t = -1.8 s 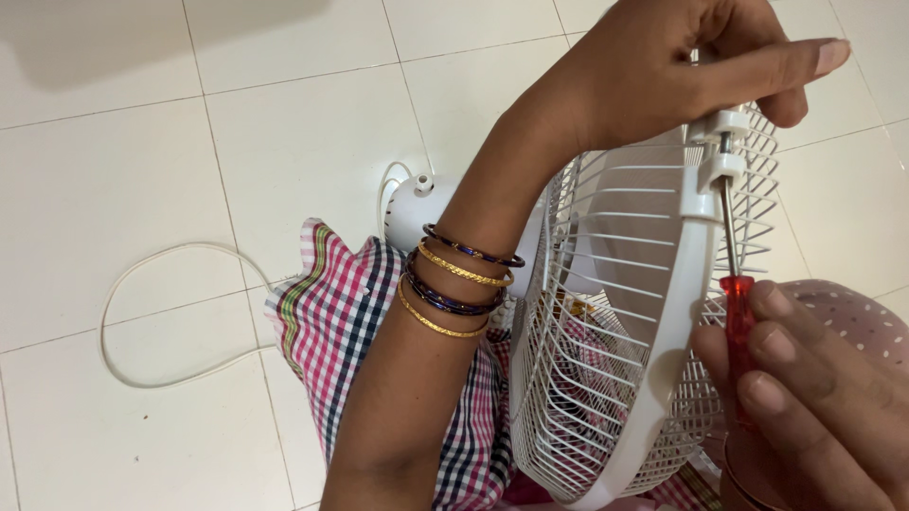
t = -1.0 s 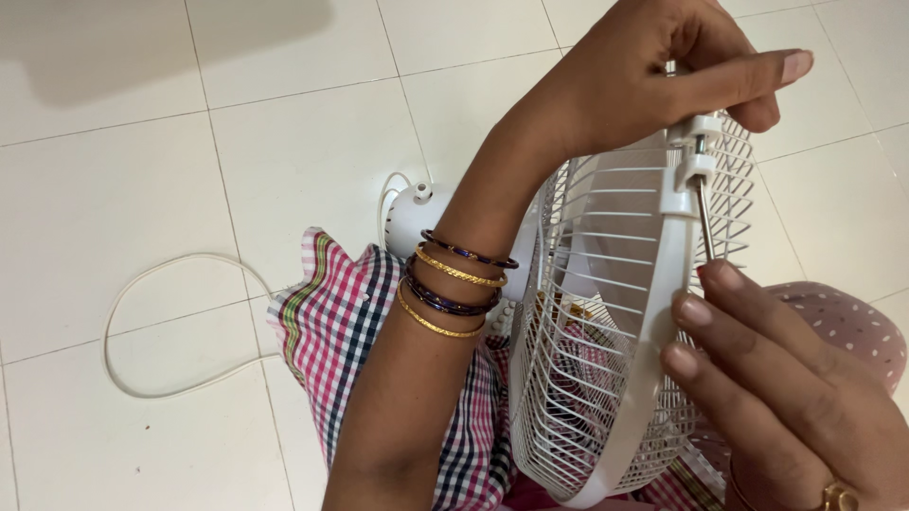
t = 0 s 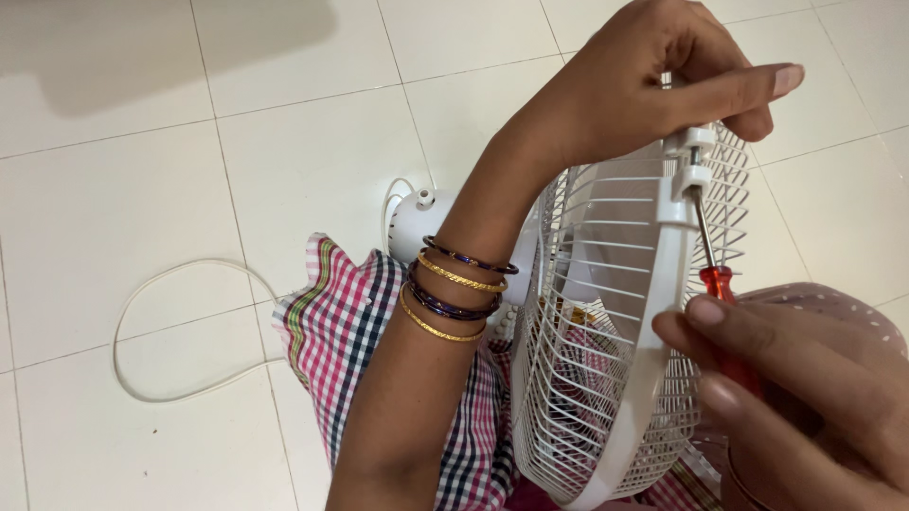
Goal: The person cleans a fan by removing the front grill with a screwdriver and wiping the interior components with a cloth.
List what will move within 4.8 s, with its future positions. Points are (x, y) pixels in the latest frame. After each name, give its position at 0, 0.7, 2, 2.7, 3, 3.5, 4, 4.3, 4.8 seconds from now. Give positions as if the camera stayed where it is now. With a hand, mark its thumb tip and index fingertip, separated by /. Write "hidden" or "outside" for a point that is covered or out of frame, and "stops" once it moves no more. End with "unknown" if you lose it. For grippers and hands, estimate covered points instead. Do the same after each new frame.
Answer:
red-handled screwdriver: (717, 284) (683, 288) (694, 289) (711, 301) (710, 287) (726, 286) (720, 281) (735, 286) (725, 274)
white table fan: (604, 309) (605, 312) (605, 307) (655, 295) stops
left hand: (808, 90)/(748, 129) (811, 89)/(749, 128) (796, 83)/(749, 127) (747, 92)/(778, 75) (648, 299)/(689, 288) (727, 339)/(754, 312) (736, 332)/(752, 304) (738, 336)/(766, 317) (732, 332)/(743, 316)
right hand: (693, 394)/(707, 365) (659, 413)/(659, 346) (661, 352)/(697, 347) (647, 336)/(752, 383) (679, 332)/(753, 359) (681, 358)/(747, 337) (689, 368)/(736, 376) (711, 370)/(734, 354) (710, 374)/(725, 351)

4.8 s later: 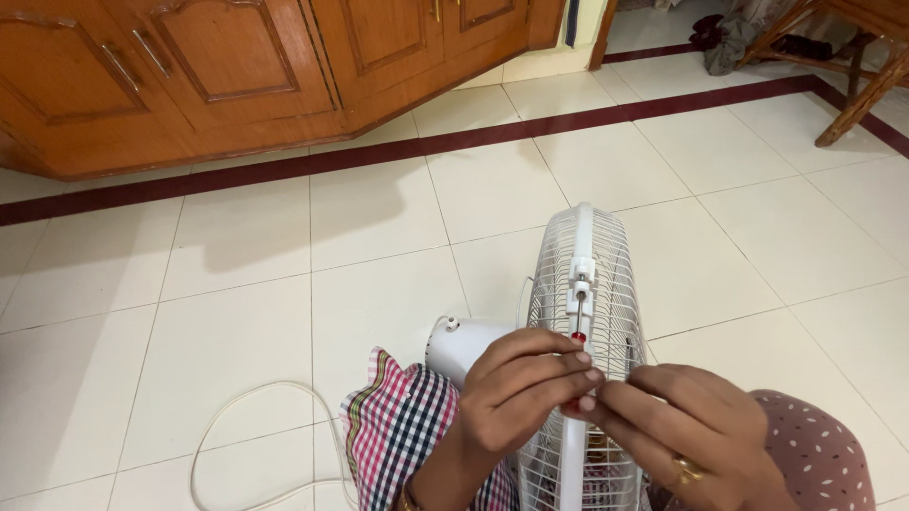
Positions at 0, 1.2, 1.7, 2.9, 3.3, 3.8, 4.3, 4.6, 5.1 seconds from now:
white table fan: (572, 366) (572, 366) (572, 366) (572, 366) (572, 366) (554, 366) (545, 361) (545, 364) (544, 371)
left hand: (590, 381)/(587, 366) (584, 373)/(574, 362) (595, 381)/(585, 361) (588, 387)/(593, 365) (570, 374)/(555, 278) (567, 390)/(584, 256) (569, 396)/(580, 260) stops
right hand: (590, 417)/(584, 393) (576, 400)/(587, 383) (584, 405)/(590, 384) (590, 424)/(575, 396) (604, 435)/(584, 397) (590, 430)/(577, 386) (582, 426)/(575, 388) (582, 427)/(574, 392) (570, 426)/(569, 393)

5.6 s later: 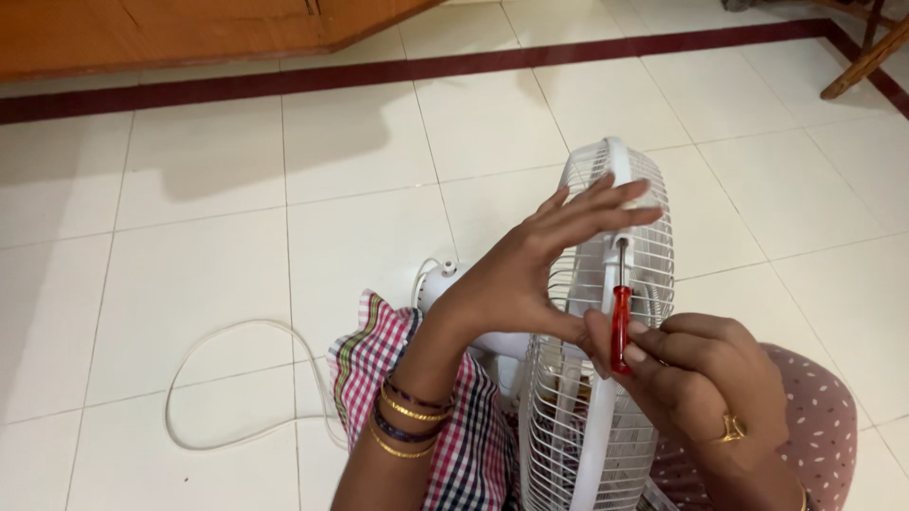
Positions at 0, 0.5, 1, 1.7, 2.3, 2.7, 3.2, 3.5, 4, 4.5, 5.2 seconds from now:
red-handled screwdriver: (621, 305) (624, 309) (618, 312) (616, 304) (622, 296) (627, 294) (628, 276) (622, 305) (655, 336) (781, 267) (684, 290)
white table fan: (585, 326) (589, 329) (589, 329) (589, 329) (589, 329) (589, 329) (589, 329) (589, 329) (589, 329) (603, 323) (570, 324)
left hand: (605, 356)/(647, 218) (635, 304)/(636, 288) (631, 304)/(635, 299) (625, 323)/(639, 303) (627, 318)/(620, 305) (620, 322)/(640, 300) (624, 324)/(643, 305) (625, 315)/(642, 285) (639, 338)/(621, 291) (563, 278)/(551, 193) (574, 257)/(562, 194)
right hand: (597, 345)/(635, 352) (605, 355)/(652, 347) (621, 379)/(604, 342) (608, 360)/(619, 339) (612, 350)/(635, 342) (624, 354)/(632, 333) (611, 358)/(611, 328) (610, 338)/(623, 332) (644, 395)/(696, 386) (787, 289)/(776, 292) (647, 297)/(651, 293)

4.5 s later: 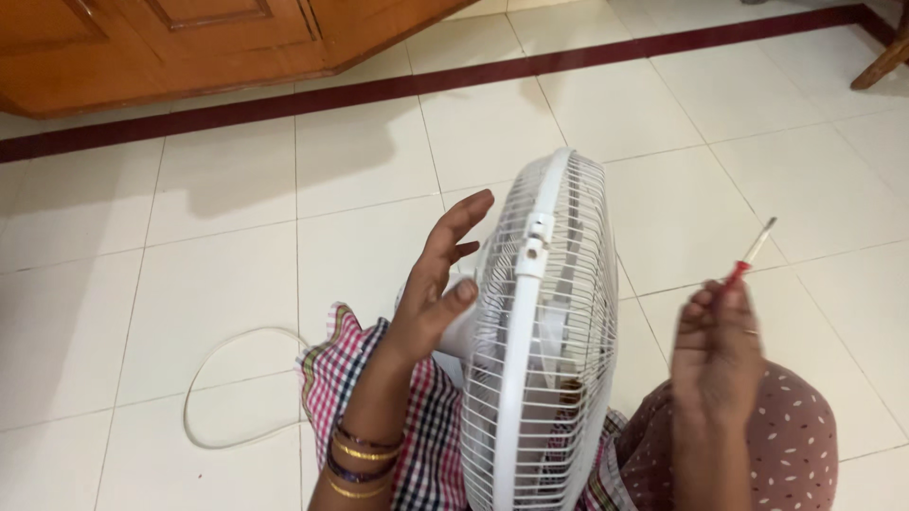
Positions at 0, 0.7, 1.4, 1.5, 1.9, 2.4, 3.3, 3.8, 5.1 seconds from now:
red-handled screwdriver: (740, 268) (651, 294) (672, 395) (676, 400) (672, 405) (690, 408) (773, 323) (644, 307) (549, 283)
white table fan: (533, 326) (525, 329) (532, 333) (534, 334) (541, 341) (545, 341) (545, 346) (530, 329) (522, 325)
left hand: (474, 282)/(482, 201) (502, 262)/(500, 202) (454, 343)/(453, 330) (454, 353)/(457, 344) (467, 349)/(478, 346) (474, 351)/(482, 348) (467, 307)/(451, 251) (579, 166)/(604, 163) (562, 179)/(581, 191)
right hand: (747, 291)/(735, 294) (612, 301)/(620, 297) (592, 371)/(653, 396) (595, 371)/(649, 394) (591, 381)/(648, 400) (595, 383)/(664, 403) (763, 344)/(738, 344) (645, 351)/(645, 354) (541, 302)/(554, 303)

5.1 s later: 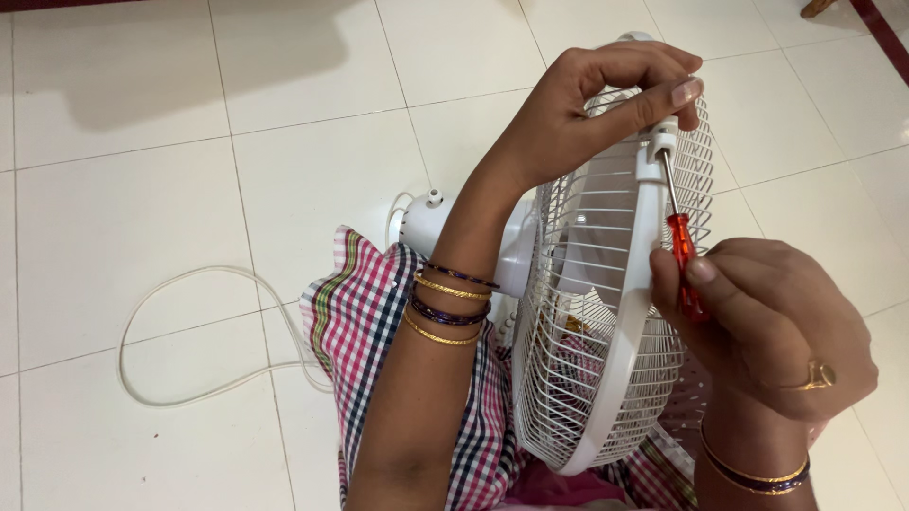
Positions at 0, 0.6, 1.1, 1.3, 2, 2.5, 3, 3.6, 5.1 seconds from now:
red-handled screwdriver: (680, 234) (681, 233) (671, 239) (671, 231) (669, 247) (692, 224) (697, 221) (675, 234) (693, 230)
white table fan: (596, 277) (598, 277) (598, 278) (609, 285) (635, 284) (635, 284) (623, 280) stops
left hand: (683, 104)/(692, 120) (686, 107)/(689, 124) (696, 113)/(697, 126) (663, 141)/(696, 105) (680, 257)/(688, 232) (671, 245)/(680, 223) (646, 291)/(677, 127) (645, 308)/(682, 128) (656, 239)/(683, 164)
right hand: (654, 255)/(703, 260) (648, 255)/(689, 266) (643, 265)/(705, 292) (630, 253)/(703, 278) (615, 295)/(680, 262) (668, 282)/(672, 259) (667, 307)/(666, 259) (647, 275)/(691, 283) (654, 299)/(659, 261)

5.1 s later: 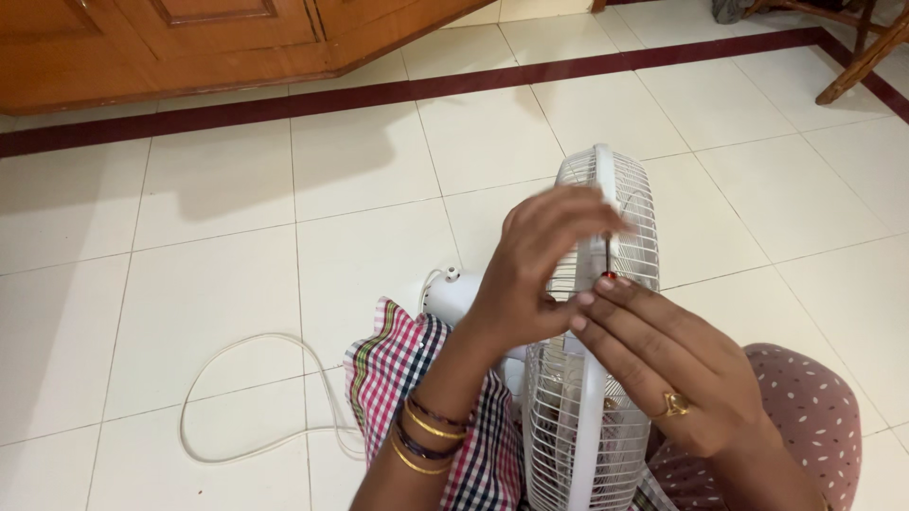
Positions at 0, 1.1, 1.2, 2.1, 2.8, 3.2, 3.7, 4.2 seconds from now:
left hand: (605, 290)/(614, 228) (607, 289)/(616, 198) (608, 294)/(618, 200) (615, 300)/(619, 199) (619, 302)/(609, 197) (613, 307)/(611, 200) (583, 272)/(613, 197) (613, 292)/(622, 243)
right hand: (586, 335)/(581, 302) (591, 329)/(610, 326) (596, 316)/(634, 327) (621, 339)/(609, 299) (616, 350)/(608, 312) (600, 338)/(601, 312) (590, 308)/(623, 319) (601, 303)/(629, 304)

